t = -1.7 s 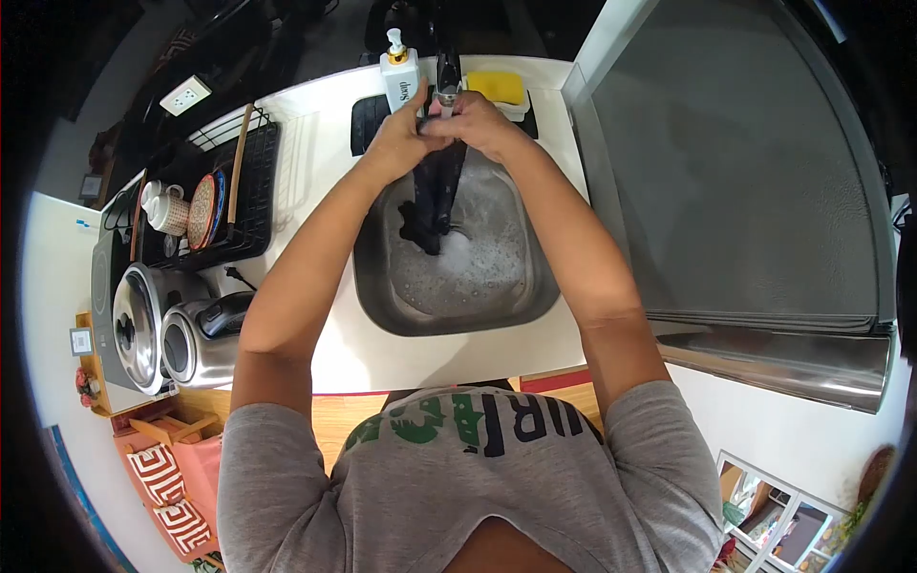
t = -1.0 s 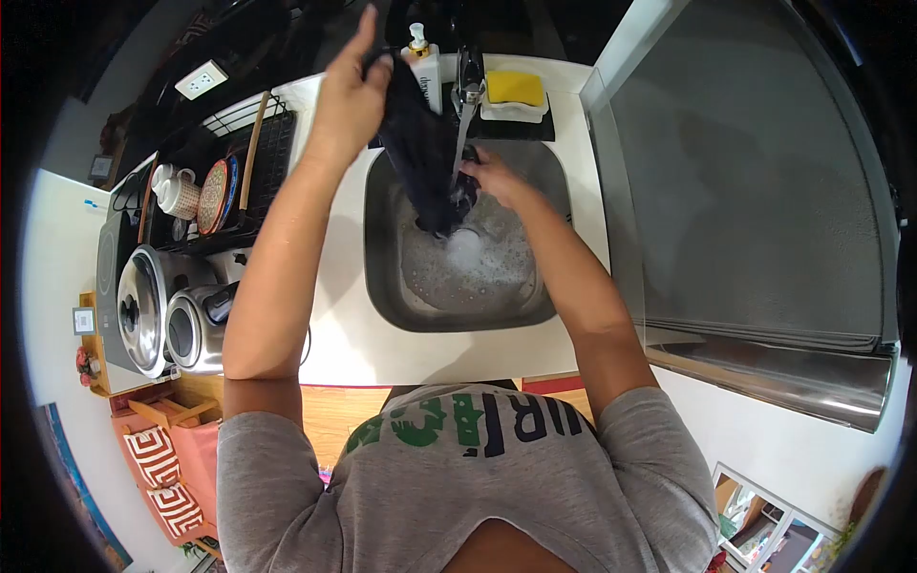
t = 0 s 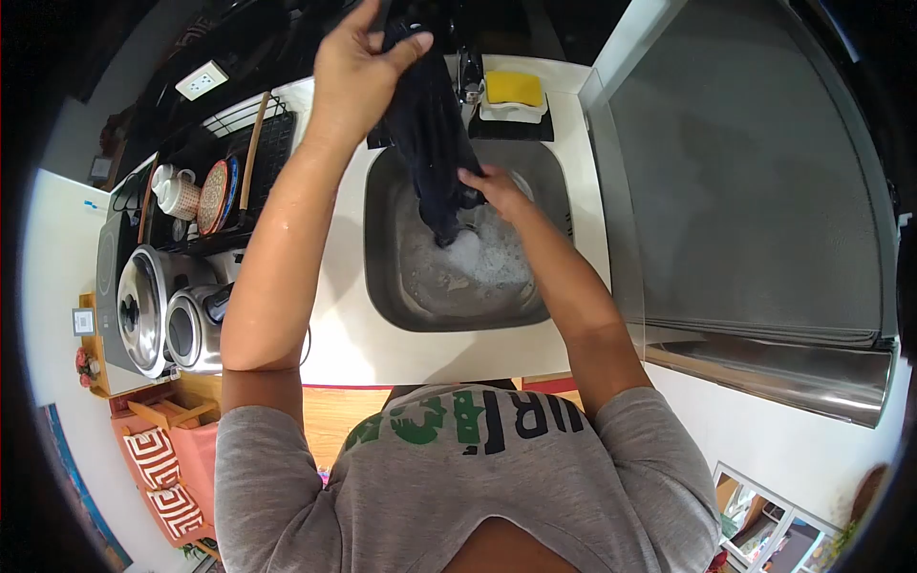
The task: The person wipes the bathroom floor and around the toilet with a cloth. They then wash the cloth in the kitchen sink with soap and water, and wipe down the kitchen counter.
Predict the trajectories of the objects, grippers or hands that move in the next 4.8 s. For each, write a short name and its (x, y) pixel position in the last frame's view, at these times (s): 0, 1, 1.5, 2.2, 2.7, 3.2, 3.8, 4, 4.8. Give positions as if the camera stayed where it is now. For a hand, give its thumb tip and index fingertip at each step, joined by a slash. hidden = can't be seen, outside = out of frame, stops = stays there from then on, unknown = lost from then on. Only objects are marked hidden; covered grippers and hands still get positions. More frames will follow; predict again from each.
dark navy cloth: (428, 132) (453, 177) (424, 153) (454, 180) (420, 151) (461, 174) (479, 138) (493, 130) (463, 187)
left hand: (429, 42)/outside (455, 106)/(422, 46) (411, 83)/(374, 24) (459, 104)/(429, 50) (403, 73)/(371, 27) (460, 195)/(415, 129) (486, 185)/(481, 156) (487, 188)/(483, 163) (458, 186)/(442, 130)
right hand: (457, 174)/(459, 175) (459, 115)/(453, 114) (457, 154)/(453, 146) (453, 135)/(448, 138) (453, 171)/(449, 170) (443, 116)/(446, 124) (473, 78)/(460, 77) (506, 66)/(497, 67) (486, 181)/(489, 188)

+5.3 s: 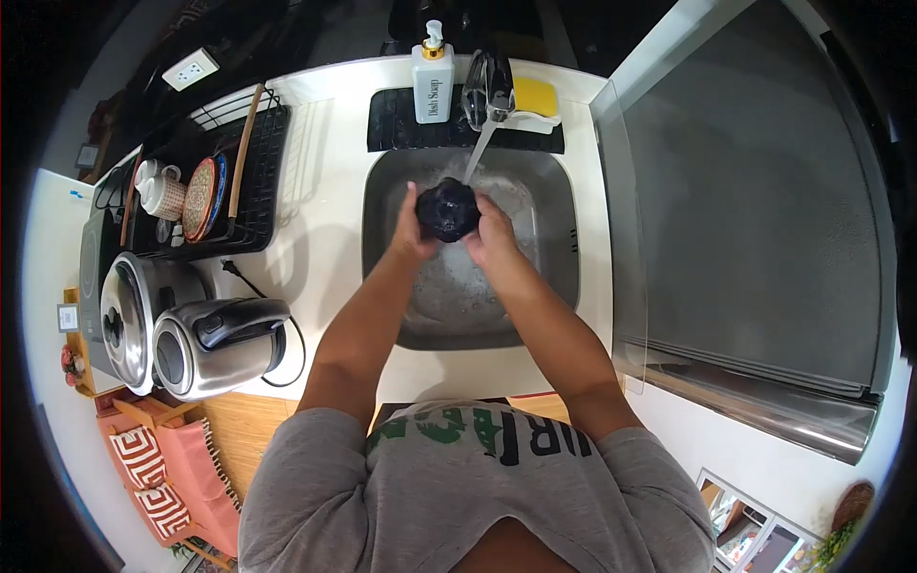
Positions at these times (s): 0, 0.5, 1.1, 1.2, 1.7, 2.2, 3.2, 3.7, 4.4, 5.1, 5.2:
dark navy cloth: (447, 211) (474, 217) (450, 228) (439, 225) (442, 225) (448, 213) (459, 218) (448, 233) (463, 270) (449, 285) (456, 266)
left hand: (412, 182)/(446, 189) (460, 185)/(467, 180) (437, 208)/(453, 212) (431, 213)/(449, 215) (423, 200)/(446, 204) (436, 187)/(456, 190) (447, 187)/(456, 193) (425, 210)/(440, 210) (481, 272)/(492, 276) (474, 272)/(470, 278) (471, 255)/(470, 265)
right hand: (481, 191)/(469, 186) (498, 203)/(476, 209) (452, 199)/(461, 209) (434, 211)/(443, 218) (432, 204)/(442, 204) (440, 193)/(448, 191) (482, 203)/(473, 214) (472, 207)/(463, 213) (421, 304)/(427, 303) (427, 322)/(417, 313) (444, 319)/(428, 302)

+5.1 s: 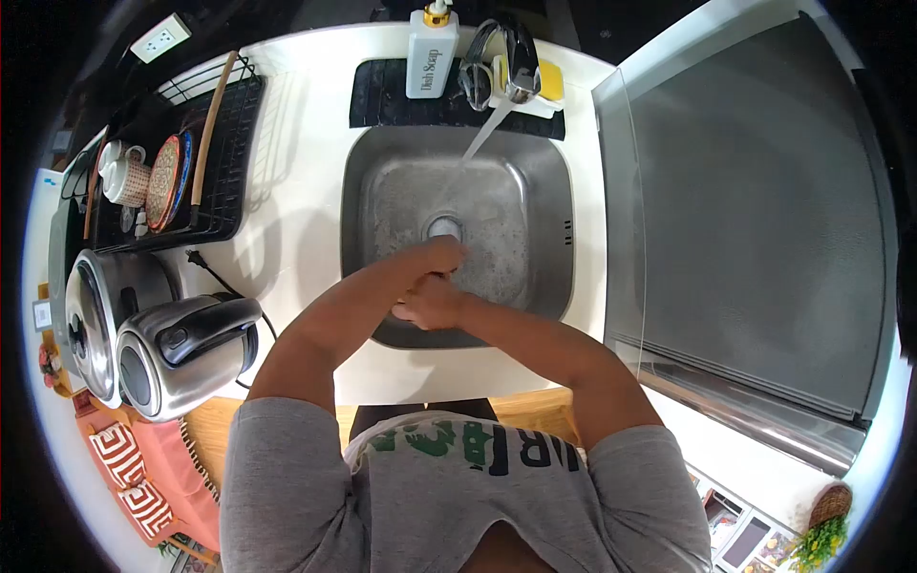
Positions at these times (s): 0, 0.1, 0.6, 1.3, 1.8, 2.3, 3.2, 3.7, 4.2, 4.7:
dark navy cloth: (434, 276) (444, 257) (551, 93) (488, 250) (391, 284) (334, 379) (335, 371) (341, 371) (348, 370) (356, 368)
left hand: (461, 262)/(457, 269) (459, 244)/(457, 255) (447, 234)/(447, 242) (474, 245)/(452, 217) (351, 292)/(378, 270) (291, 371)/(317, 351) (295, 359)/(319, 347) (298, 354)/(316, 334) unknown
right hand: (410, 317)/(400, 307) (431, 316)/(415, 298) (540, 107)/(562, 62) (507, 251)/(487, 226) (578, 162)/(564, 172) (492, 105)/(482, 112) (443, 187)/(447, 172) (462, 153)/(467, 156) (423, 159)/(415, 169) (444, 160)/(447, 156)

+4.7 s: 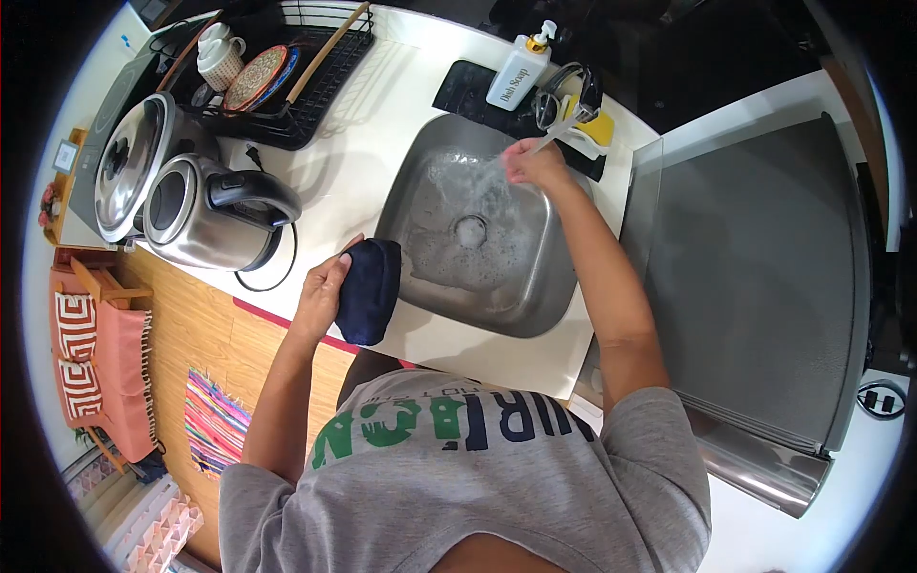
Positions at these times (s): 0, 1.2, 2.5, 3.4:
dark navy cloth: (368, 291) (482, 258) (394, 83) (578, 275)
left hand: (346, 256)/(363, 244) (432, 268)/(399, 208) (281, 325)/(282, 300) (366, 294)/(382, 268)
right hand: (502, 157)/(504, 156) (501, 253)/(524, 249) (367, 74)/(400, 51) (577, 261)/(601, 241)

